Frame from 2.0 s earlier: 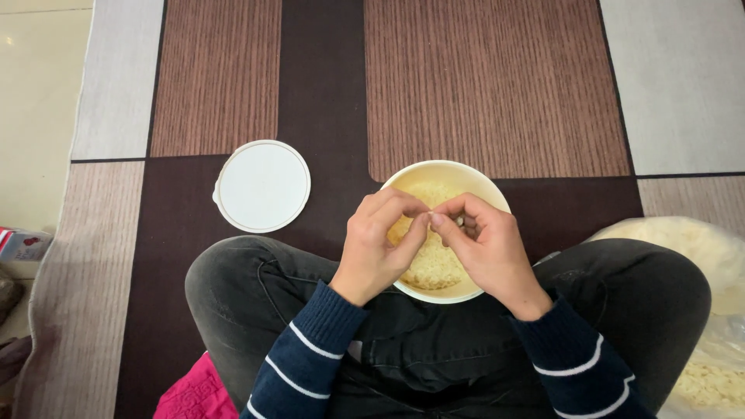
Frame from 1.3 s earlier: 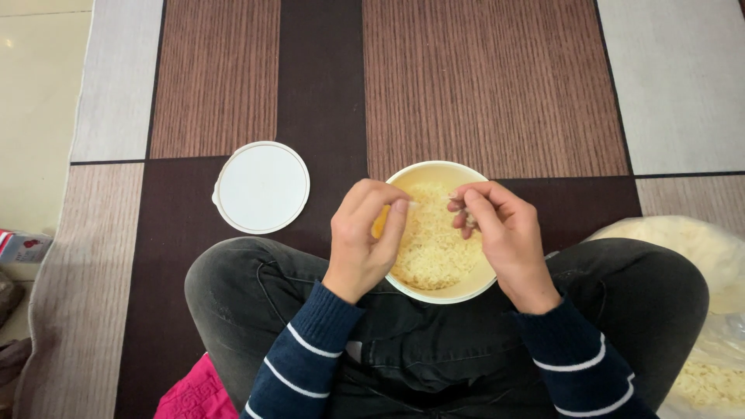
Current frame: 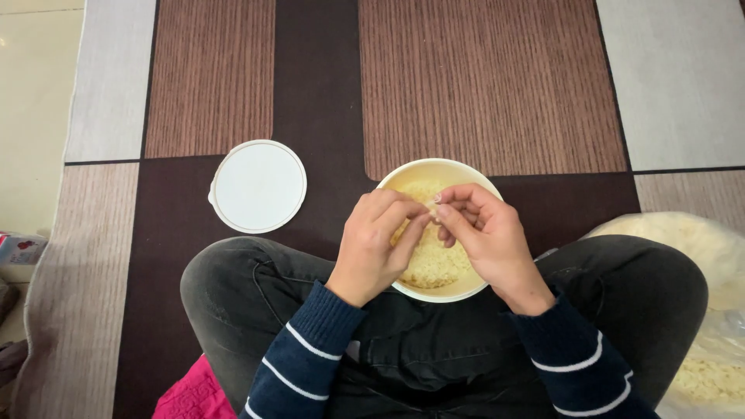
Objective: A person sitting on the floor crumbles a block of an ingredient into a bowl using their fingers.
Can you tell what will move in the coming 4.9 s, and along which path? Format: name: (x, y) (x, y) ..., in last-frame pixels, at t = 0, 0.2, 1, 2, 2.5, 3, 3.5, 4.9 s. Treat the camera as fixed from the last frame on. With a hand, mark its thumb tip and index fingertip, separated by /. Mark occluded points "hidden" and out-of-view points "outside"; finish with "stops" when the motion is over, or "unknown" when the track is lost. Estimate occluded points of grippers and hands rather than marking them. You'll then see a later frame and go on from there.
small pale piece of cheese: (434, 209) (434, 209) (431, 210) (427, 212) (430, 208) (449, 198) (426, 214) (428, 175)
left hand: (426, 216)/(424, 217) (423, 211)/(422, 214) (419, 212)/(421, 211) (421, 215)/(420, 216) (420, 213)/(421, 212) (408, 209)/(411, 214) (417, 214)/(420, 215) (430, 219)/(431, 215)
right hand: (440, 211)/(437, 202) (443, 210)/(437, 203) (438, 212)/(429, 212) (431, 218)/(429, 214) (438, 212)/(434, 210) (452, 200)/(445, 203) (433, 213)/(429, 215) (482, 181)/(428, 172)

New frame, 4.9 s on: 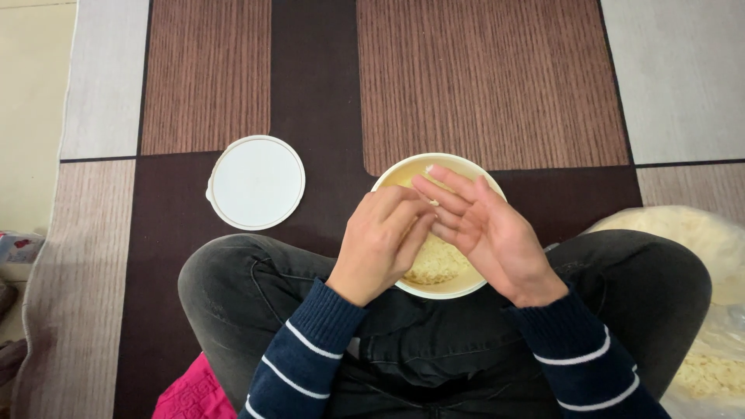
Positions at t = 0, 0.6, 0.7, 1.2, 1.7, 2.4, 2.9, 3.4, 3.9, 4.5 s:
small pale piece of cheese: (430, 170) (430, 206) (431, 206) (431, 207) (426, 207) (426, 210) (447, 204) (428, 209) (431, 208) (448, 207)
left hand: (432, 215)/(433, 211) (423, 211)/(423, 213) (425, 215)/(425, 213) (420, 216)/(425, 219) (421, 215)/(420, 218) (421, 215)/(420, 220) (399, 202)/(402, 209) (421, 211)/(422, 214) (422, 213)/(421, 220) (395, 194)/(400, 200)
right hand: (484, 176)/(429, 167) (432, 214)/(430, 205) (436, 211)/(431, 206) (435, 207)/(430, 210) (429, 212)/(425, 210) (432, 211)/(432, 216) (453, 196)/(446, 202) (429, 215)/(430, 214) (432, 214)/(432, 218) (454, 195)/(447, 202)

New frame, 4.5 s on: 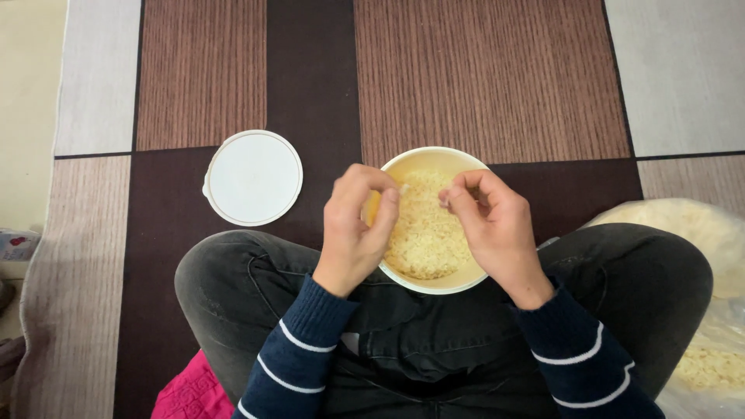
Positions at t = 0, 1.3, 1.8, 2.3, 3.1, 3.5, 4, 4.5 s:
pale lump of shredded cheese: hidden hidden hidden hidden hidden hidden (729, 299) (705, 299)
left hand: (392, 189)/(397, 195) (450, 231)/(461, 185) (461, 240)/(451, 204) (443, 241)/(438, 208) (417, 230)/(425, 220) (417, 228)/(425, 217) (419, 225)/(424, 209) (418, 224)/(424, 209)
right hand: (452, 190)/(445, 197) (469, 187)/(442, 167) (490, 197)/(455, 195) (601, 240)/(560, 224) (619, 299)/(628, 279) (665, 303)/(672, 292) (701, 299)/(702, 283) (710, 308)/(707, 289)

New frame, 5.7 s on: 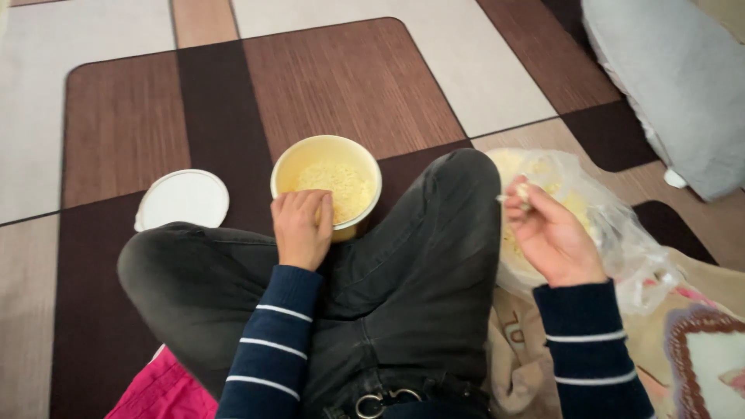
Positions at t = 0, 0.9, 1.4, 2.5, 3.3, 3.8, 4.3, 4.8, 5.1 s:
pale lump of shredded cheese: (521, 193) (330, 164) (330, 162) (340, 163) (335, 162) (335, 165) (354, 152) (336, 172) (332, 174)
left hand: (327, 197)/(329, 196) (310, 159)/(317, 148) (317, 163)/(316, 160) (302, 154)/(304, 157) (312, 163)/(313, 163) (312, 162)/(313, 160) (294, 154)/(297, 153) (310, 162)/(309, 148) (306, 156)/(306, 155)
right hand: (526, 189)/(518, 179) (333, 161)/(322, 155) (330, 167)/(323, 155) (337, 157)/(333, 155) (330, 164)/(327, 167) (326, 168)/(324, 173) (342, 148)/(341, 152) (339, 149)/(321, 163) (336, 169)/(323, 159)

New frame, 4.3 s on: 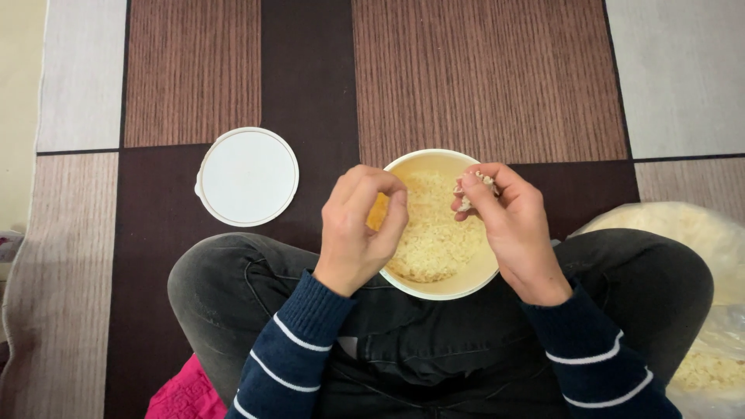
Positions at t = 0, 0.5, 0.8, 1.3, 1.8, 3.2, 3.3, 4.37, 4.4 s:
pale lump of shredded cheese: (477, 189) (445, 211) (437, 208) (445, 210) (439, 217) (444, 211) stops
left hand: (399, 191)/(405, 193) (417, 202)/(421, 185) (415, 197)/(416, 195) (412, 195)/(417, 195) (424, 206)/(424, 201) (423, 208)/(422, 208) (421, 204)/(421, 206) stops
right hand: (463, 180)/(457, 180) (459, 182)/(425, 189) (446, 206)/(428, 180) (445, 205)/(435, 173) (436, 215)/(425, 185) (435, 218)/(427, 175) (436, 215)/(427, 179) (442, 210)/(433, 183) (441, 210)/(433, 183)

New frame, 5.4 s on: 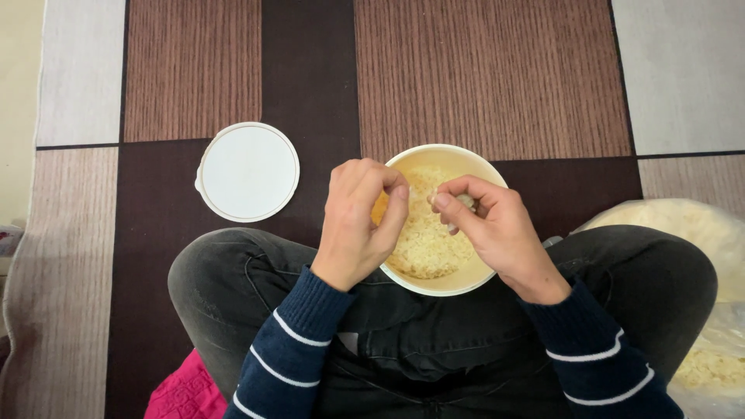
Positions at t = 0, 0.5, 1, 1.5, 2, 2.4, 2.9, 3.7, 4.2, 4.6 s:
pale lump of shredded cheese: (458, 206) (459, 205) (458, 205) (462, 206) (459, 207) (461, 208) (460, 208) (463, 202) (473, 198) (455, 205)
left hand: (405, 184)/(405, 192) (421, 202)/(417, 208) (421, 204)/(420, 205) (421, 203)/(420, 205) (425, 205)/(422, 207) (422, 205)/(422, 205) (417, 209)/(413, 211) (425, 203)/(423, 197) (406, 189)/(406, 197) (419, 198)/(421, 187)
right hand: (439, 201)/(434, 201) (434, 205)/(432, 202) (436, 209)/(433, 205) (438, 209)/(436, 205) (434, 213)/(435, 206) (434, 212)/(436, 208) (432, 214)/(433, 212) (438, 204)/(436, 198) (446, 189)/(441, 194) (454, 181)/(441, 166)

